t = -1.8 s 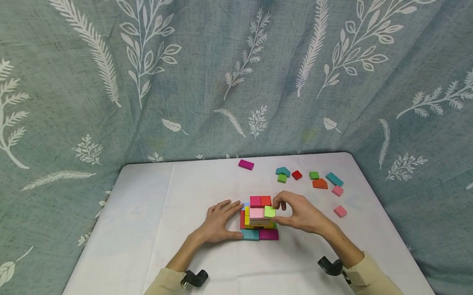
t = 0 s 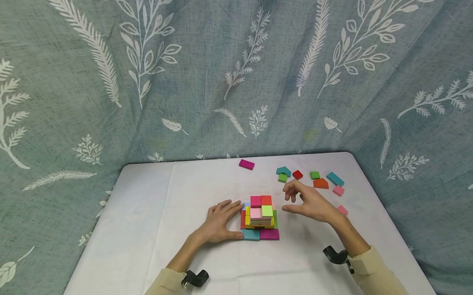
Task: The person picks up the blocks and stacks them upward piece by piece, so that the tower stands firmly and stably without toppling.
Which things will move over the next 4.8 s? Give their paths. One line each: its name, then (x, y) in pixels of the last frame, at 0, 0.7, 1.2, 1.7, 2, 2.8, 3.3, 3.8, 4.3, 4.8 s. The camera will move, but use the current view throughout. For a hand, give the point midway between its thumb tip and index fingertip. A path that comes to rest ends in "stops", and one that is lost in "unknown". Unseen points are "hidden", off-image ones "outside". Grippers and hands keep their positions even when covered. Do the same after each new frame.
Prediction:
red square block: (297, 175) (297, 175) (298, 174) (287, 173) (271, 181) (257, 208) stops
right hand: (274, 201) (289, 175) (289, 173) (277, 172) (261, 182) (247, 208) (246, 211) (246, 212) (245, 213) (255, 191)

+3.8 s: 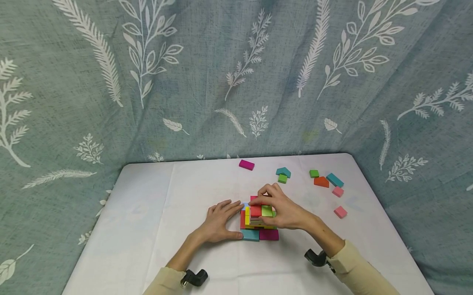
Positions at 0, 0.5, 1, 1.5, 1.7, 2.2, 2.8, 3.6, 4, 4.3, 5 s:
green square block: (282, 179) (282, 179) (282, 179) (282, 179) (282, 179) (283, 179) (273, 179) (267, 198) stops
right hand: (246, 212) (245, 212) (255, 192) (270, 180) (273, 179) (273, 179) (264, 181) (257, 200) (257, 200) (257, 200) (267, 190)

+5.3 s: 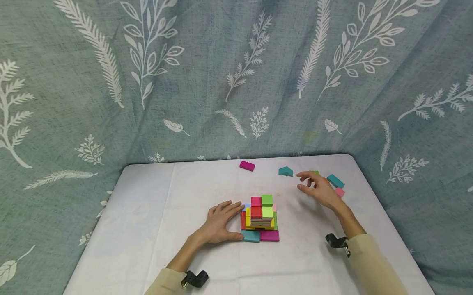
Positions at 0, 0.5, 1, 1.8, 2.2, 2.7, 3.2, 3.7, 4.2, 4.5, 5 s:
green square block: (316, 173) (316, 173) (315, 174) (287, 173) (264, 187) (255, 197) stops
right hand: (288, 180) (303, 171) (303, 173) (275, 174) (253, 188) (243, 199) (244, 200) (246, 198) (280, 188) (310, 185) (327, 189)

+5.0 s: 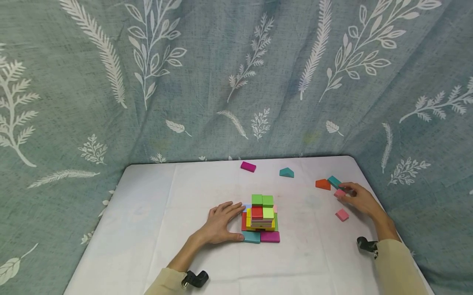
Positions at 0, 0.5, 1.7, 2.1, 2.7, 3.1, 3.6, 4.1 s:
pink square block: (340, 194) (335, 192) (273, 210) (272, 210) stops
right hand: (328, 191) (324, 190) (265, 210) (264, 211) (263, 211) (264, 211) (303, 202) (328, 210)

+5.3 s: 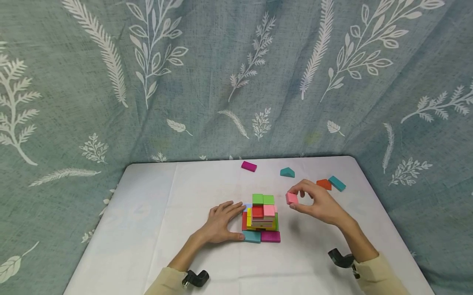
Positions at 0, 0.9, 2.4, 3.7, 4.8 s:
pink square block: (292, 198) (258, 211) stops
teal rectangular block: (337, 183) (337, 183) (337, 183) (336, 181) (263, 197)
right hand: (280, 201) (246, 214) (284, 183) (328, 181) (257, 199)

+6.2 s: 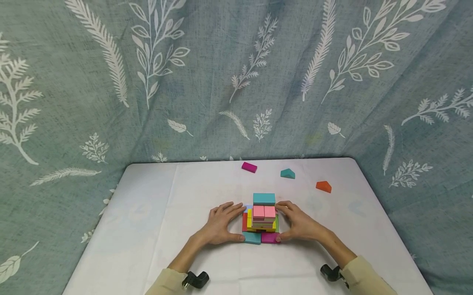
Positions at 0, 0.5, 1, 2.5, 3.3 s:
magenta rectangular block: (249, 167) (249, 167) (249, 167) (250, 164) (249, 185)
left hand: (237, 221) (236, 209) (234, 173) (238, 165) (235, 188)

